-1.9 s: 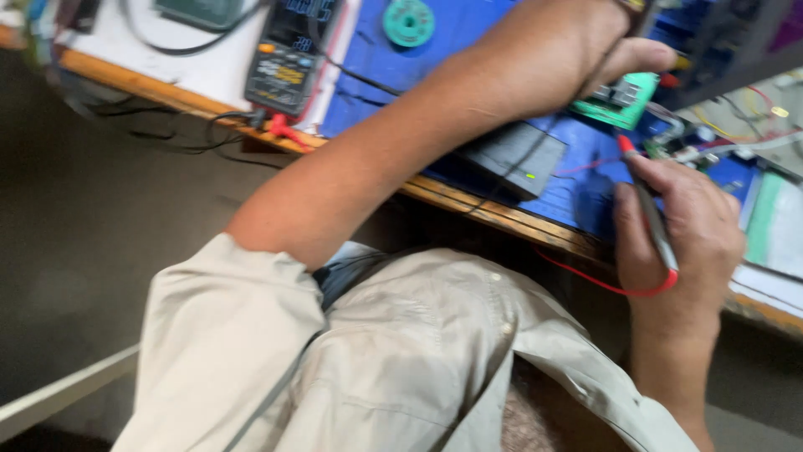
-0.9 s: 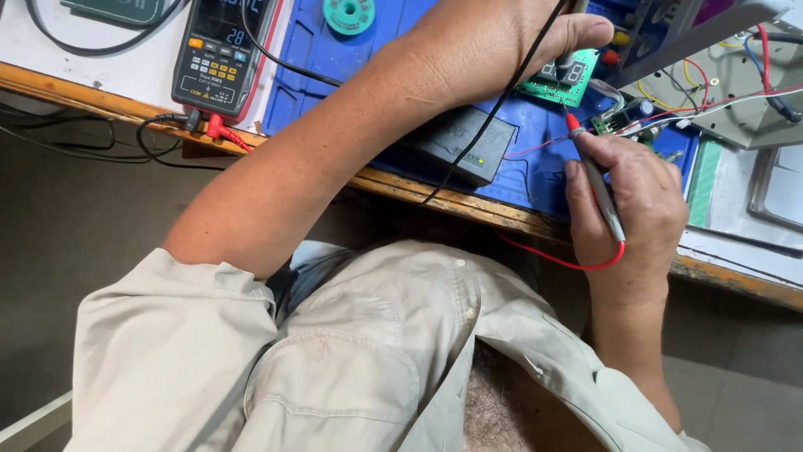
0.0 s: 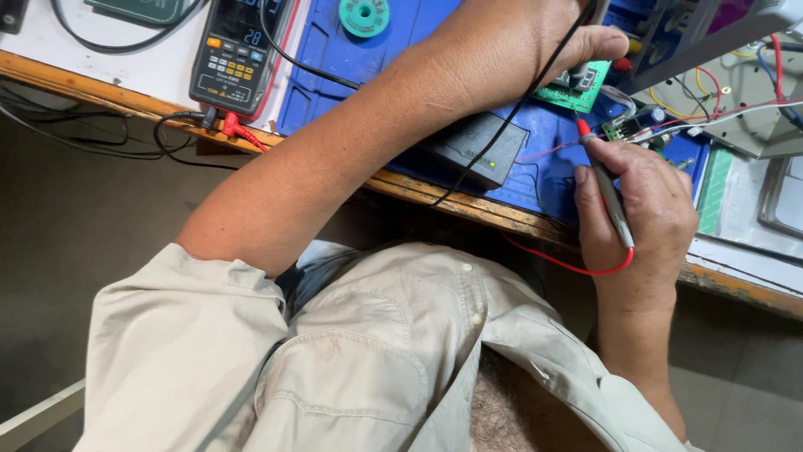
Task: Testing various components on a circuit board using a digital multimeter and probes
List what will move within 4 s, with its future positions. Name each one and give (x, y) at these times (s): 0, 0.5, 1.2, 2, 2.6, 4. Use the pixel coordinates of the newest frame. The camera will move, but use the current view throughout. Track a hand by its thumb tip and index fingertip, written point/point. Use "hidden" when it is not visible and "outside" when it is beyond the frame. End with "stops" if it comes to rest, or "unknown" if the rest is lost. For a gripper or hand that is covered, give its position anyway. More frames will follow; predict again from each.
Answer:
red and grey multimeter probe: (607, 187) (612, 184) (609, 184) (730, 233) (730, 240) (718, 206)
black and grey multimeter probe: (598, 11) hidden hidden hidden hidden (582, 30)
left hand: (626, 46)/(582, 27) (606, 48)/(605, 52) (620, 50)/(609, 63) (615, 46)/(553, 48) (608, 47)/(535, 57) (609, 46)/(540, 55)
right hand: (586, 165)/(591, 145) (589, 172)/(593, 145) (585, 167)/(592, 143) (705, 204)/(728, 188) (707, 219)/(719, 202) (696, 189)/(690, 174)

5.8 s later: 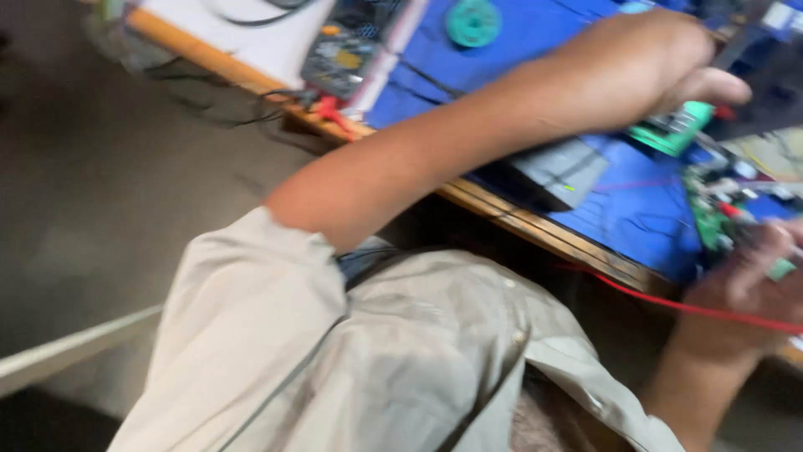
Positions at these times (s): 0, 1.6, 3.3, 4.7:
red and grey multimeter probe: (778, 236) outside outside (798, 268)
right hand: (781, 231)/(770, 230) outside/(794, 240) (796, 249)/(784, 240) (788, 248)/(783, 247)

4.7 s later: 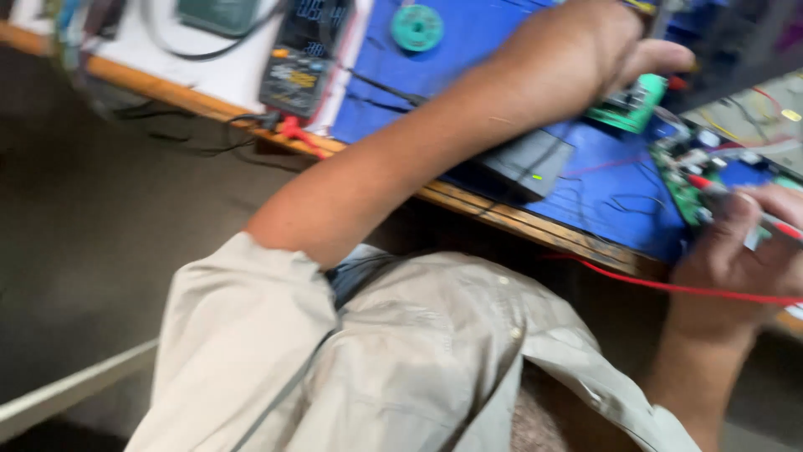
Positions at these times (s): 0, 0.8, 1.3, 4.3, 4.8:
red and grey multimeter probe: (763, 217) (741, 208) (776, 230) (773, 228) hidden
black and grey multimeter probe: (660, 20) (675, 27) hidden hidden hidden
left hand: (694, 62)/(658, 31) (693, 75)/(653, 78) (692, 64)/(635, 66) unknown
right hand: (750, 199)/(746, 198) (715, 182)/(711, 185) (754, 203)/(743, 201) (751, 200)/(741, 196) unknown

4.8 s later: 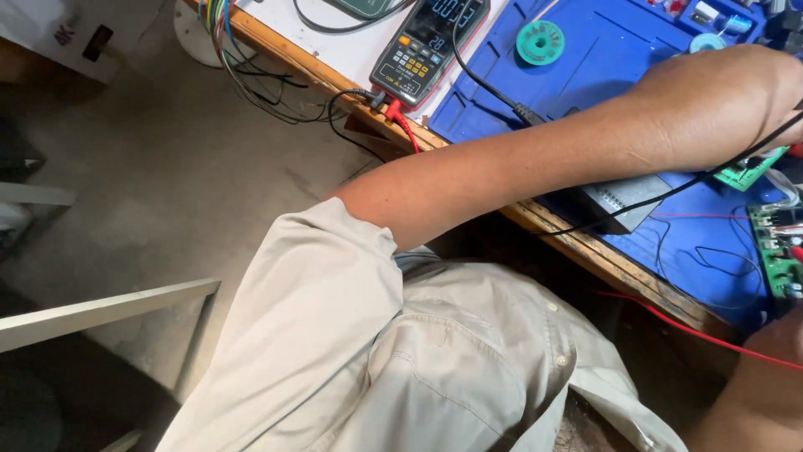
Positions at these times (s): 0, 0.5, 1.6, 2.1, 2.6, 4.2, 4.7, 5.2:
black and grey multimeter probe: hidden outside (800, 104) (797, 105) (795, 105) hidden outside outside
left hand: outside/(753, 108) outside/(761, 122) outside/(794, 137) unknown

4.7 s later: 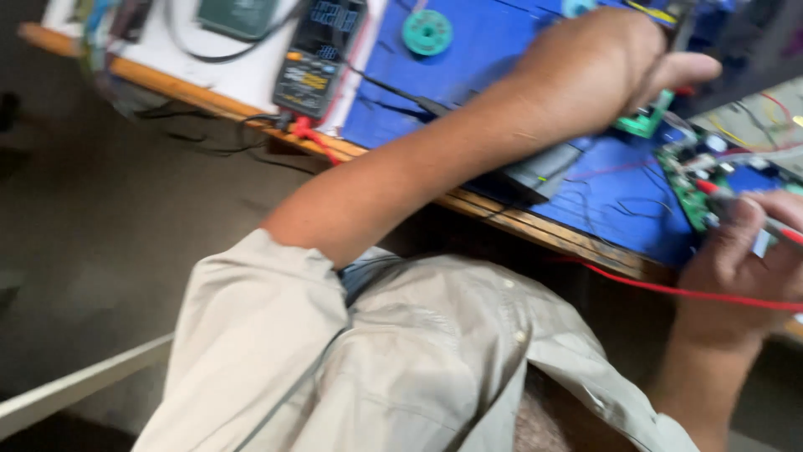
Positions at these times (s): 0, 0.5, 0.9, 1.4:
black and grey multimeter probe: (679, 28) (694, 19) (673, 44) (675, 46)
left hand: (720, 71)/(648, 93) (724, 70)/(675, 100) (717, 71)/(657, 78) (716, 74)/(678, 85)

